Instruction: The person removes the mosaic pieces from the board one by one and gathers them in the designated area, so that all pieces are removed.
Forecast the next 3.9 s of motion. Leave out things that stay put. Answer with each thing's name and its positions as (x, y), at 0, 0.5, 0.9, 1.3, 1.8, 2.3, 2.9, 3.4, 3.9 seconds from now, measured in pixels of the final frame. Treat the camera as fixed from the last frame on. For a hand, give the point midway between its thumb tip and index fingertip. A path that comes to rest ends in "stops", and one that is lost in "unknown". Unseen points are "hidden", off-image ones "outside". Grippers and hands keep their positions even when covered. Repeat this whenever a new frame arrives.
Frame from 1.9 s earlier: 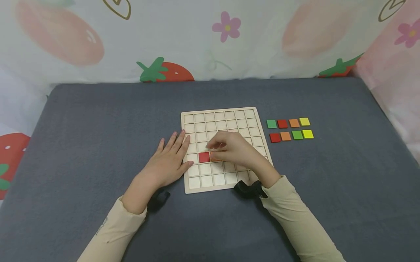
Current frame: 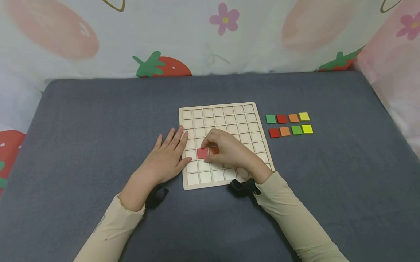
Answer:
red square tile: (203, 154) (203, 153) (202, 154) (202, 153) (202, 153) (203, 153) (203, 153) (208, 151) (222, 151)
right hand: (201, 153) (201, 152) (200, 153) (200, 153) (201, 152) (201, 152) (201, 151) (205, 150) (219, 150)

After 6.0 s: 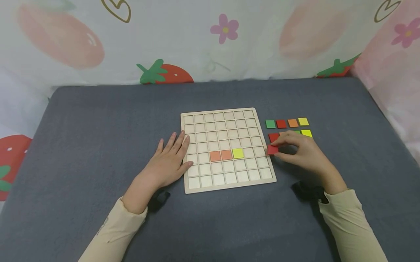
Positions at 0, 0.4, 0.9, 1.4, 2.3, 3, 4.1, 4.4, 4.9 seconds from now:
right hand: (267, 151) (273, 150) (273, 151) (271, 150) (272, 148) (270, 146) (239, 146) (228, 148) (215, 150)

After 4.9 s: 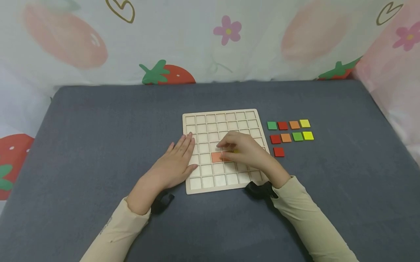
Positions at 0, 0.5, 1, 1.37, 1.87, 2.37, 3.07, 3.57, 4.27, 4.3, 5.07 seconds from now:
orange square tile: (217, 157) (217, 157) (216, 157) (216, 157) (216, 158) (216, 157) (217, 157) (224, 155) (232, 154) (233, 154) (246, 154)
right hand: (217, 151) (215, 153) (216, 155) (216, 155) (216, 153) (215, 153) (215, 152) (221, 150) (230, 149) (230, 149) (242, 149)

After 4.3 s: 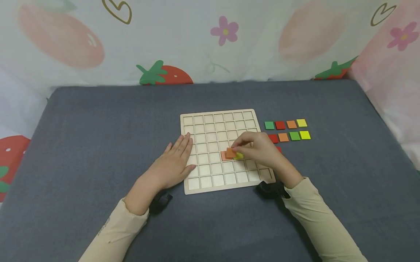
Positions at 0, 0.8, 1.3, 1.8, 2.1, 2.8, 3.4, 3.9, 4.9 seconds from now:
orange square tile: (231, 154) (244, 154) (249, 153) (255, 152) (261, 152) (270, 152) (278, 152) (286, 152) (288, 151)
right hand: (228, 148) (240, 149) (246, 149) (251, 148) (256, 149) (265, 148) (272, 148) (278, 147) (281, 146)

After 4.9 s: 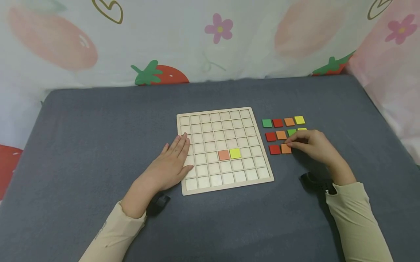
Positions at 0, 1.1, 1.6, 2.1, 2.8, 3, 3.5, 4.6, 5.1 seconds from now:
right hand: (279, 144) (280, 142) (279, 140) (266, 140) (245, 139) (238, 139) (228, 144) (223, 152) (222, 154)

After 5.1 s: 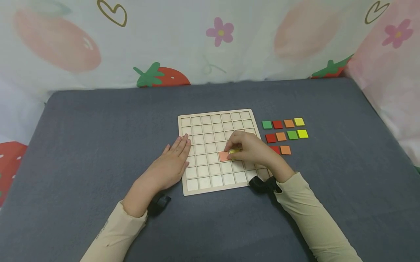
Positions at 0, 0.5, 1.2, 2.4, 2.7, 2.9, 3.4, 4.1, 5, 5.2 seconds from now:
orange square tile: (224, 156) (224, 156) (225, 157) (243, 153) (250, 152) (256, 151) (267, 149) (280, 149) (295, 147) (296, 148)
right hand: (223, 154) (222, 153) (222, 152) (240, 148) (246, 147) (251, 147) (262, 145) (273, 144) (287, 143) (288, 144)

